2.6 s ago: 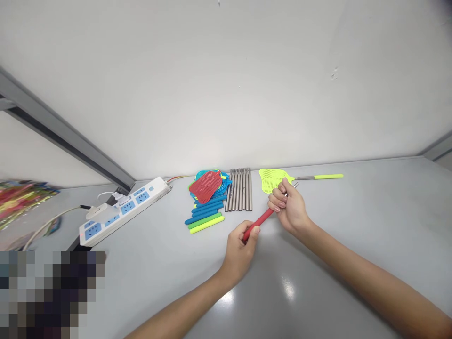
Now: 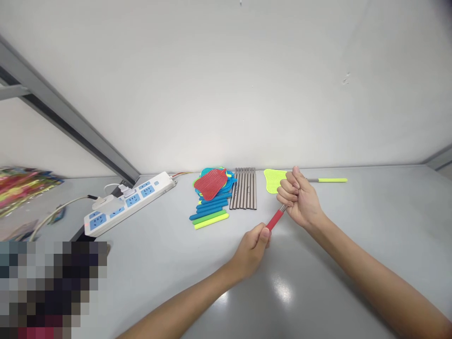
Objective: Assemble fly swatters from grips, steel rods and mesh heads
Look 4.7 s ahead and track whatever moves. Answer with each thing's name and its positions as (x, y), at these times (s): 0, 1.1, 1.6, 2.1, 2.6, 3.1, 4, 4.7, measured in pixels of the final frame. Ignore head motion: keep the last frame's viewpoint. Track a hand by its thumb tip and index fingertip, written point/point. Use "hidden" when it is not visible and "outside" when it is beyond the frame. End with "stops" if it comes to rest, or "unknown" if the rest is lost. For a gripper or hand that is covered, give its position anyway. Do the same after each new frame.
red handle grip: (273, 223) (267, 212) (278, 210) (281, 208) (296, 185) (307, 169) (299, 181) (300, 182)
telescopic steel rod: (292, 198) (270, 177) (262, 175) (254, 180) (258, 181) (269, 175) (269, 186) (268, 185)
red mesh swatter head: (210, 184) (210, 184) (210, 184) (210, 180) (215, 184) (229, 198) (231, 202) (231, 203)
left hand: (267, 228)/(267, 245) (264, 224)/(268, 231) (245, 212)/(248, 214) (223, 202)/(223, 194) (229, 206)/(230, 192) (244, 217)/(246, 202) (237, 210)/(225, 188) (233, 207)/(225, 189)
right hand: (300, 164)/(299, 188) (263, 192)/(258, 197) (269, 189)/(259, 190) (270, 190)/(262, 186) (278, 182)/(265, 176) (289, 171)/(279, 170) (285, 181)/(279, 181) (286, 181)/(279, 181)

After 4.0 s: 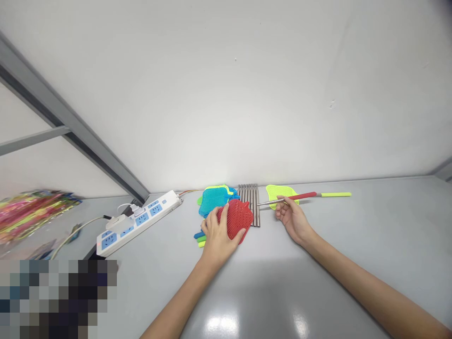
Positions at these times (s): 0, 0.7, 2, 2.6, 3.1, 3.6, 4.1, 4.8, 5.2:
red handle grip: (301, 197) (302, 199) (298, 204) (295, 205) (292, 202) stops
telescopic steel rod: (272, 202) (271, 202) (265, 207) (263, 214) stops
red mesh swatter head: (235, 219) (236, 221) (224, 227) (226, 227) (229, 230) (228, 230) (229, 231) stops
left hand: (241, 228)/(229, 205) (237, 225)/(229, 206) (208, 215)/(215, 212) (210, 216)/(216, 214) (214, 215)/(220, 213) (215, 215)/(220, 215) (215, 218)/(219, 216) (217, 221)/(221, 221) (217, 221)/(221, 220)
right hand: (287, 197)/(281, 198) (288, 197)/(282, 197) (281, 203)/(275, 204) (278, 206)/(270, 210) stops

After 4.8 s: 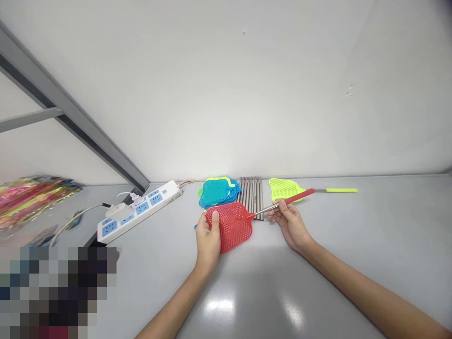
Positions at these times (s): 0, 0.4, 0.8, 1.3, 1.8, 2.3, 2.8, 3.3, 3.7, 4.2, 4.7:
red handle grip: (298, 196) (298, 195) (301, 196) (318, 206) (318, 205) (319, 203) (325, 206) (328, 212) (324, 210) (322, 210) (295, 201)
telescopic steel rod: (267, 209) (266, 209) (271, 209) (286, 218) (287, 217) (289, 217) (294, 222) (292, 225) (288, 222) (284, 223) (273, 234)
red mesh swatter head: (231, 226) (231, 226) (234, 227) (245, 237) (248, 236) (250, 236) (255, 240) (249, 239) (247, 237) (242, 238) (248, 291)
left hand: (217, 212)/(221, 212) (217, 213)/(221, 212) (221, 213)/(224, 211) (241, 221)/(247, 218) (245, 223)/(250, 223) (250, 234)/(256, 225) (254, 238)/(260, 231) (246, 231)/(252, 224) (246, 230)/(250, 223) (242, 227)/(228, 205) (261, 254)/(258, 269)
right hand: (283, 201)/(275, 204) (282, 202)/(275, 204) (284, 199)/(278, 204) (288, 198)/(288, 217) (290, 199)/(292, 219) (291, 199)/(294, 217) (295, 204)/(296, 222) (291, 208)/(292, 226) (287, 206)/(289, 225) (281, 207)/(280, 223) (274, 208)/(279, 227)

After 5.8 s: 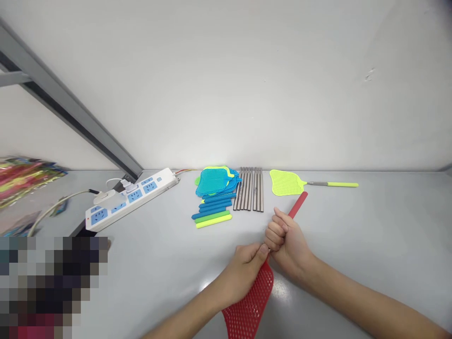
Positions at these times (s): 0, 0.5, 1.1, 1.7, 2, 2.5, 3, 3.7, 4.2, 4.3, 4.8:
red handle grip: (297, 205) (319, 191) (350, 192) (338, 201) (325, 211) (320, 215) (308, 235) (316, 232) (322, 223) (325, 222) (320, 227)
telescopic steel rod: (278, 235) (292, 218) (305, 212) (296, 213) (283, 214) (278, 220) (262, 230) (269, 232) (264, 226) (265, 225) (261, 230)
red mesh swatter head: (249, 301) (260, 271) (256, 241) (245, 233) (228, 222) (217, 237) (203, 227) (203, 243) (192, 237) (193, 237) (190, 241)
left hand: (268, 245)/(260, 266) (261, 237)/(262, 230) (247, 223)/(253, 218) (234, 215)/(238, 206) (208, 202)/(220, 203) (262, 235)/(261, 221) (241, 218)/(240, 236) (246, 224)/(243, 246) (233, 216)/(231, 241) (232, 216)/(230, 242) (236, 221)/(239, 242)
right hand: (276, 209)/(287, 232) (292, 194)/(303, 215) (311, 189)/(316, 217) (304, 192)/(304, 211) (288, 196)/(283, 207) (291, 200)/(270, 217) (266, 216)/(250, 226) (255, 226)/(270, 239) (261, 217)/(278, 231) (261, 217)/(277, 230) (259, 222)/(270, 236)

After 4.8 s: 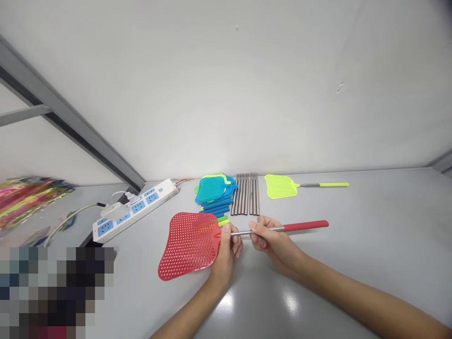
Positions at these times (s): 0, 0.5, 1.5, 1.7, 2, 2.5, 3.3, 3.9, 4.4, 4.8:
red handle grip: (306, 225) (300, 227) (314, 190) (321, 178) (332, 172) (332, 169) (330, 168) (330, 168) (332, 175) (341, 172)
telescopic steel rod: (254, 232) (250, 238) (257, 205) (260, 191) (264, 184) (262, 179) (258, 182) (259, 182) (258, 185) (263, 185)
red mesh swatter head: (190, 245) (189, 258) (185, 230) (178, 210) (183, 195) (176, 184) (178, 191) (181, 191) (174, 186) (177, 189)
left hand: (231, 225)/(235, 244) (245, 225)/(241, 251) (251, 196)/(245, 222) (266, 182)/(260, 207) (264, 174)/(254, 196) (257, 172)/(241, 193) (265, 174)/(262, 200) (264, 179)/(260, 200) (262, 183)/(252, 203) (266, 179)/(252, 198)
right hand: (251, 224)/(263, 236) (248, 231)/(260, 240) (259, 197)/(272, 207) (265, 180)/(278, 196) (271, 173)/(284, 185) (273, 172)/(287, 182) (271, 170)/(281, 183) (272, 170)/(275, 186) (263, 176)/(275, 195) (267, 179)/(285, 192)

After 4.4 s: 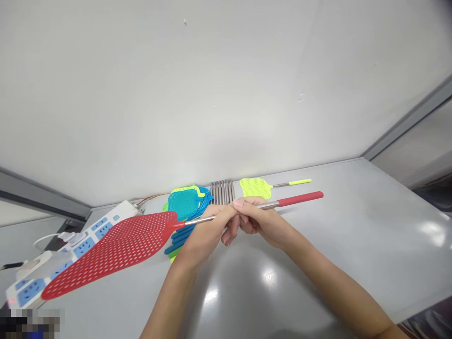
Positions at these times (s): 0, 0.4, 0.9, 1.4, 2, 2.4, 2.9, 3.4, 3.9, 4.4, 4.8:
red handle grip: (301, 199) (308, 195) (306, 192) (313, 186) (299, 201) (292, 209) (295, 219) (305, 205) (297, 229) (306, 221) (298, 221)
telescopic steel rod: (232, 213) (238, 212) (234, 209) (234, 206) (226, 215) (230, 224) (227, 239) (238, 238) (220, 253) (221, 247) (222, 246)
red mesh swatter head: (124, 247) (129, 249) (117, 247) (105, 252) (107, 245) (127, 256) (109, 282) (133, 301) (91, 306) (72, 303) (85, 300)
left hand: (236, 209)/(229, 236) (240, 204)/(227, 231) (232, 201)/(215, 228) (224, 200)/(208, 227) (239, 204)/(236, 231) (241, 215)/(233, 235) (231, 231)/(222, 253) (237, 230)/(236, 255) (240, 236)/(230, 261) (230, 236)/(218, 261) (233, 234)/(224, 258)
right hand: (236, 204)/(251, 223) (242, 205)/(261, 217) (245, 198)/(267, 211) (253, 194)/(274, 206) (240, 204)/(257, 220) (245, 214)/(262, 226) (245, 226)/(264, 236) (256, 219)/(274, 231) (245, 236)/(264, 249) (254, 227)/(274, 242) (256, 227)/(272, 240)

